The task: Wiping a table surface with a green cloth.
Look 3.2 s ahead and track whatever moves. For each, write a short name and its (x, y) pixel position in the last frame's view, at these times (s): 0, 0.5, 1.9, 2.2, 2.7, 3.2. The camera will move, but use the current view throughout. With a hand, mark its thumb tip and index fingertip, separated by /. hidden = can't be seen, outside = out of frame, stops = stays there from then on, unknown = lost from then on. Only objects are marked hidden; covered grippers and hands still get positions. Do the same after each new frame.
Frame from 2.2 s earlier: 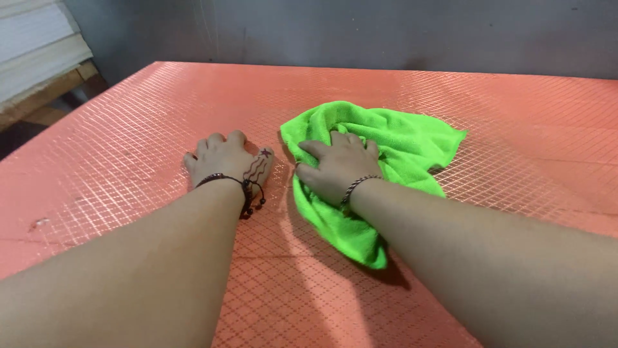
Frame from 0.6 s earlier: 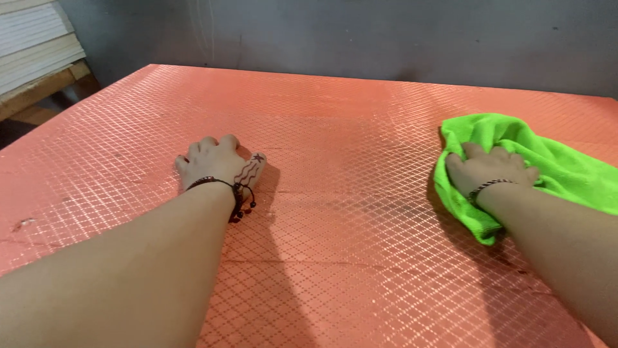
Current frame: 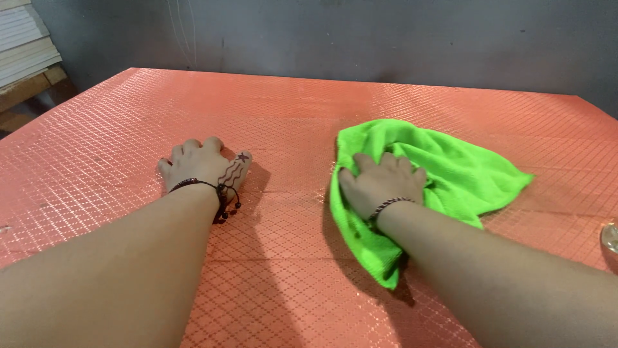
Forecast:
green cloth: (420, 182) (346, 182) (491, 166) (472, 176) (368, 190) (350, 169)
left hand: (245, 155)/(216, 149) (247, 156)/(214, 149) (230, 151)/(210, 152) stops
right hand: (346, 173)/(361, 158) (285, 177)/(285, 154) (436, 158)/(442, 146) (408, 165)/(418, 151) (295, 180)/(308, 165) (291, 164)/(296, 146)

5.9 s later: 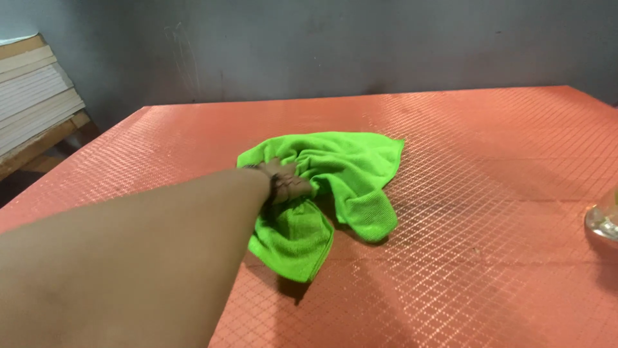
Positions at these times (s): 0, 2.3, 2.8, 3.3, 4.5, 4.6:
green cloth: (319, 191) (406, 191) (349, 173) (276, 185) (406, 212) (401, 207)
left hand: (320, 189)/(307, 162) (426, 212)/(414, 167) (377, 182)/(357, 148) (304, 192)/(273, 153) (433, 225)/(402, 176) (428, 218)/(403, 173)

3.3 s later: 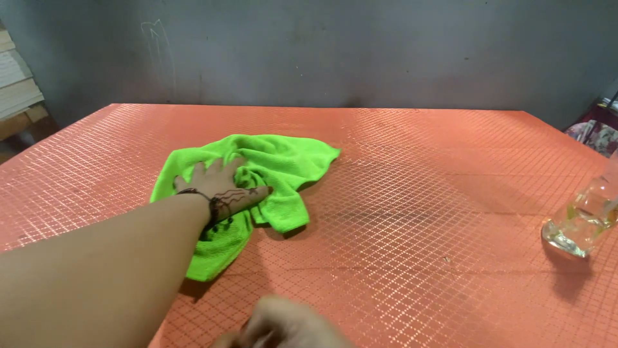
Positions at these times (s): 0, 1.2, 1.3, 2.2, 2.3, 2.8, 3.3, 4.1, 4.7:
green cloth: (243, 189) (363, 215) (359, 210) (241, 179) (216, 180) (216, 198) (350, 226) (289, 185) (223, 192)
left hand: (269, 195)/(241, 159) (383, 224)/(359, 182) (379, 219)/(361, 179) (262, 172)/(230, 154) (242, 172)/(207, 156) (239, 192)/(207, 171) (376, 222)/(337, 190) (312, 178)/(279, 161) (241, 182)/(204, 167)

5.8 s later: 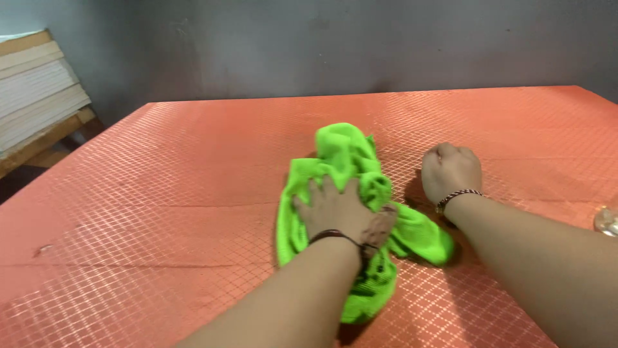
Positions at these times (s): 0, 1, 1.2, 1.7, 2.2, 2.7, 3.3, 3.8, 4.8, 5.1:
green cloth: (355, 215) (313, 171) (269, 167) (245, 178) (347, 199) (385, 184) (297, 170) (241, 182) (280, 204) (351, 198)
left hand: (393, 204)/(350, 179) (334, 165)/(303, 146) (292, 160)/(259, 143) (269, 168)/(236, 152) (388, 194)/(352, 165) (420, 187)/(390, 154) (322, 164)/(290, 140) (263, 171)/(227, 155) (314, 186)/(274, 171) (389, 184)/(348, 164)
right hand: (430, 156)/(433, 157) (419, 157)/(429, 153) (415, 160)/(421, 171) (419, 167)/(425, 169) (427, 162)/(429, 163) (430, 159)/(437, 150) (419, 164)/(431, 154) (419, 169)/(431, 153) (423, 169)/(426, 169) (433, 150)/(435, 153)

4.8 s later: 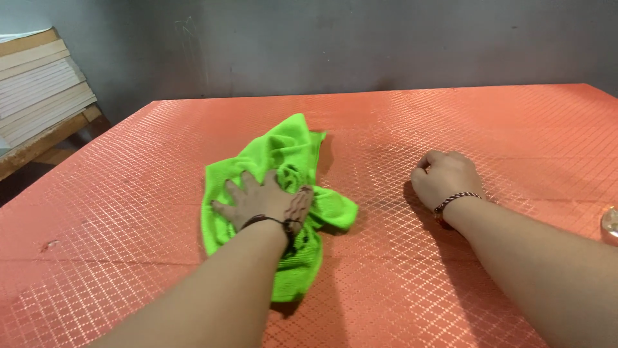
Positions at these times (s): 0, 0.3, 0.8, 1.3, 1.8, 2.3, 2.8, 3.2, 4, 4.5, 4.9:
green cloth: (275, 205) (348, 199) (385, 185) (299, 166) (206, 173) (204, 187) (285, 202) (402, 210) (307, 166) (224, 170) (210, 185)
left hand: (309, 187)/(270, 172) (386, 185)/(344, 164) (418, 187)/(389, 157) (324, 160)/(292, 140) (233, 164)/(195, 150) (235, 175)/(198, 163) (325, 188)/(285, 170) (448, 209)/(410, 175) (334, 159)/(301, 141) (250, 160)/(213, 147) (236, 172)/(197, 164)
right hand: (421, 170)/(425, 169) (431, 150)/(434, 153) (422, 150)/(426, 151) (415, 151)/(423, 163) (411, 161)/(420, 176) (413, 171)/(422, 174) (426, 168)/(432, 166) (441, 148)/(447, 152) (422, 155)/(429, 156) (416, 166)/(422, 174) (414, 170)/(424, 174)

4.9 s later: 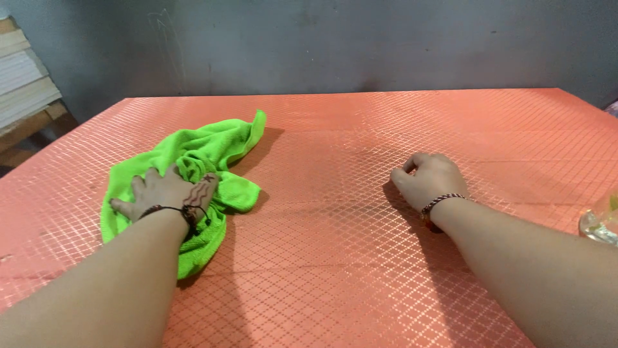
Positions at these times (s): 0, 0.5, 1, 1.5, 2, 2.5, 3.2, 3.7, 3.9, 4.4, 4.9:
green cloth: (183, 189) (259, 207) (390, 219) (350, 182) (258, 168) (196, 177) (226, 205) (348, 226) (383, 225) (371, 200) (334, 176)
left hand: (211, 175)/(170, 166) (299, 191)/(253, 173) (437, 231)/(394, 183) (382, 175)/(343, 152) (290, 157)/(250, 140) (227, 165)/(185, 155) (262, 189)/(218, 175) (388, 222)/(345, 187) (425, 234)/(387, 187) (411, 197)/(370, 162) (359, 169)/(323, 146)
right hand: (396, 172)/(406, 176) (409, 164)/(414, 166) (415, 157)/(422, 153) (413, 160)/(425, 147) (399, 167)/(408, 171) (398, 169)/(406, 171) (403, 172)/(410, 172) (416, 164)/(420, 163) (424, 158)/(426, 159) (424, 152)/(425, 157) (422, 152)/(427, 153)

